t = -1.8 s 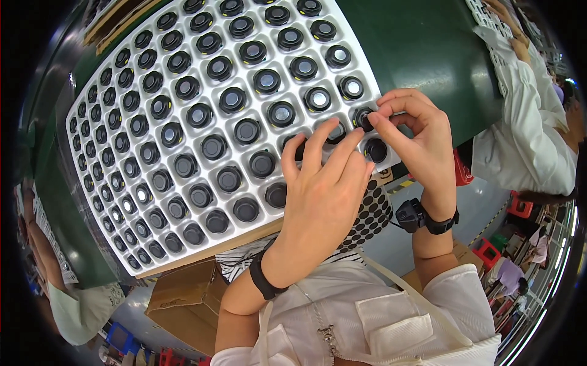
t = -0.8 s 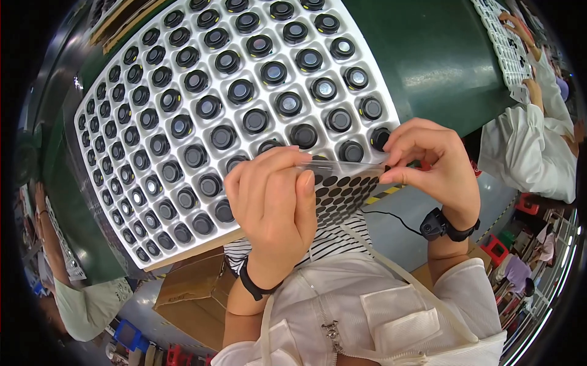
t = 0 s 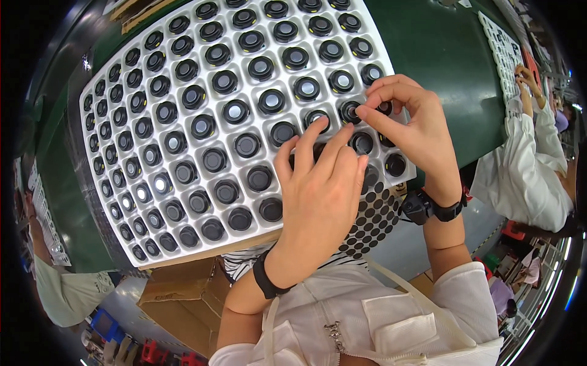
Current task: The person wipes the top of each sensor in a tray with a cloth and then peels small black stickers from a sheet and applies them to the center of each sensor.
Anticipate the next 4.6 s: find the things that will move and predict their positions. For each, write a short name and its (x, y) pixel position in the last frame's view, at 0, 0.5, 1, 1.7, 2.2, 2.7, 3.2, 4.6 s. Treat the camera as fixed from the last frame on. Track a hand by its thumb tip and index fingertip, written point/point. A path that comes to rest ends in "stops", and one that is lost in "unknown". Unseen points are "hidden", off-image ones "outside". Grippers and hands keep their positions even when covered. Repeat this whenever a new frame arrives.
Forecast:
clear sheet of black stickers: (370, 218) (367, 217) (356, 219) (359, 211) (354, 204) (355, 222) (349, 221) (390, 214)
small black round sticker: hidden hidden hidden hidden (363, 166) (344, 131) (320, 120) (316, 121)
left hand: (359, 160)/(349, 153) (359, 161)/(348, 153) (337, 186)/(320, 192) (347, 173)/(338, 176) (344, 168)/(328, 174) (331, 172)/(318, 173) (335, 177)/(322, 170) (387, 161)/(372, 163)
right hand: (364, 116)/(370, 108) (361, 115)/(366, 104) (362, 217)/(365, 181) (373, 189)/(378, 172) (366, 177)/(375, 162) (356, 135)/(361, 125) (329, 123)/(338, 119) (396, 107)/(401, 104)

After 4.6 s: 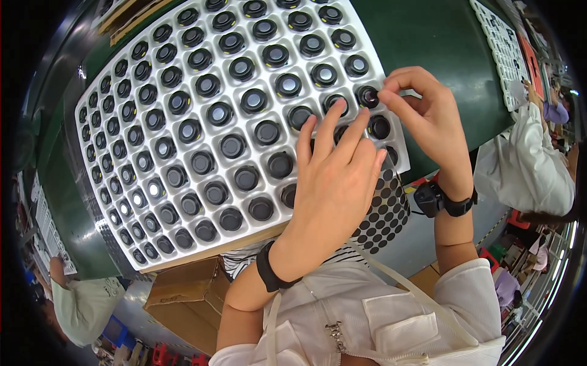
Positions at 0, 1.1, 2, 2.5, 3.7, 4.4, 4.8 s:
white tray of sensors on cardboard: (225, 124) (218, 121) (193, 119) (191, 122) (178, 152) stops
clear sheet of black stickers: (382, 209) (341, 245) (168, 248) (161, 273) (177, 292) (184, 282) (184, 280)
small black round sticker: hidden hidden hidden hidden (176, 283) (159, 241) (162, 239)
left hand: (376, 153)/(360, 156) (314, 200)/(301, 204) (123, 245)/(129, 237) (126, 249)/(129, 235) (169, 281)/(165, 282) (180, 269)/(173, 272) (180, 267)/(173, 268)
right hand: (383, 98)/(388, 94) (402, 117)/(401, 88) (398, 105)/(404, 84) (417, 91)/(426, 78) (184, 287)/(180, 277) (167, 243)/(168, 237) (170, 239)/(168, 234)

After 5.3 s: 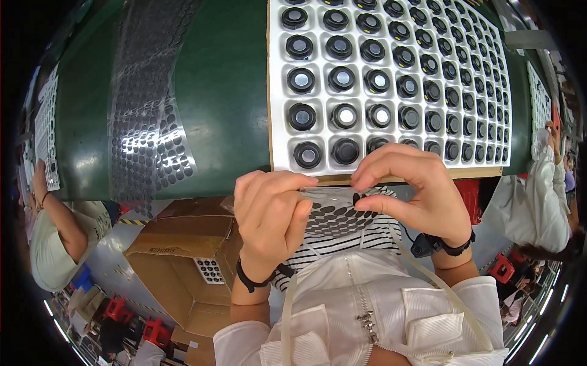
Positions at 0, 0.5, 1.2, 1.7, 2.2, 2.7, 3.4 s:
clear sheet of black stickers: (335, 212) (331, 218) (322, 217) (315, 216) (319, 217) (333, 204) (326, 204)
small black round sticker: hidden (352, 202) (308, 155) stops
small black round sticker: hidden hidden hidden hidden (346, 203) (315, 122) (307, 117)
left hand: (310, 193)/(301, 197) (296, 188)/(291, 192) unknown
right hand: (359, 212)/(366, 191) (355, 212)/(365, 197) (323, 160)/(330, 151) (339, 180)/(343, 164) (354, 213)/(361, 195) (326, 132)/(332, 121) (325, 121)/(328, 110)

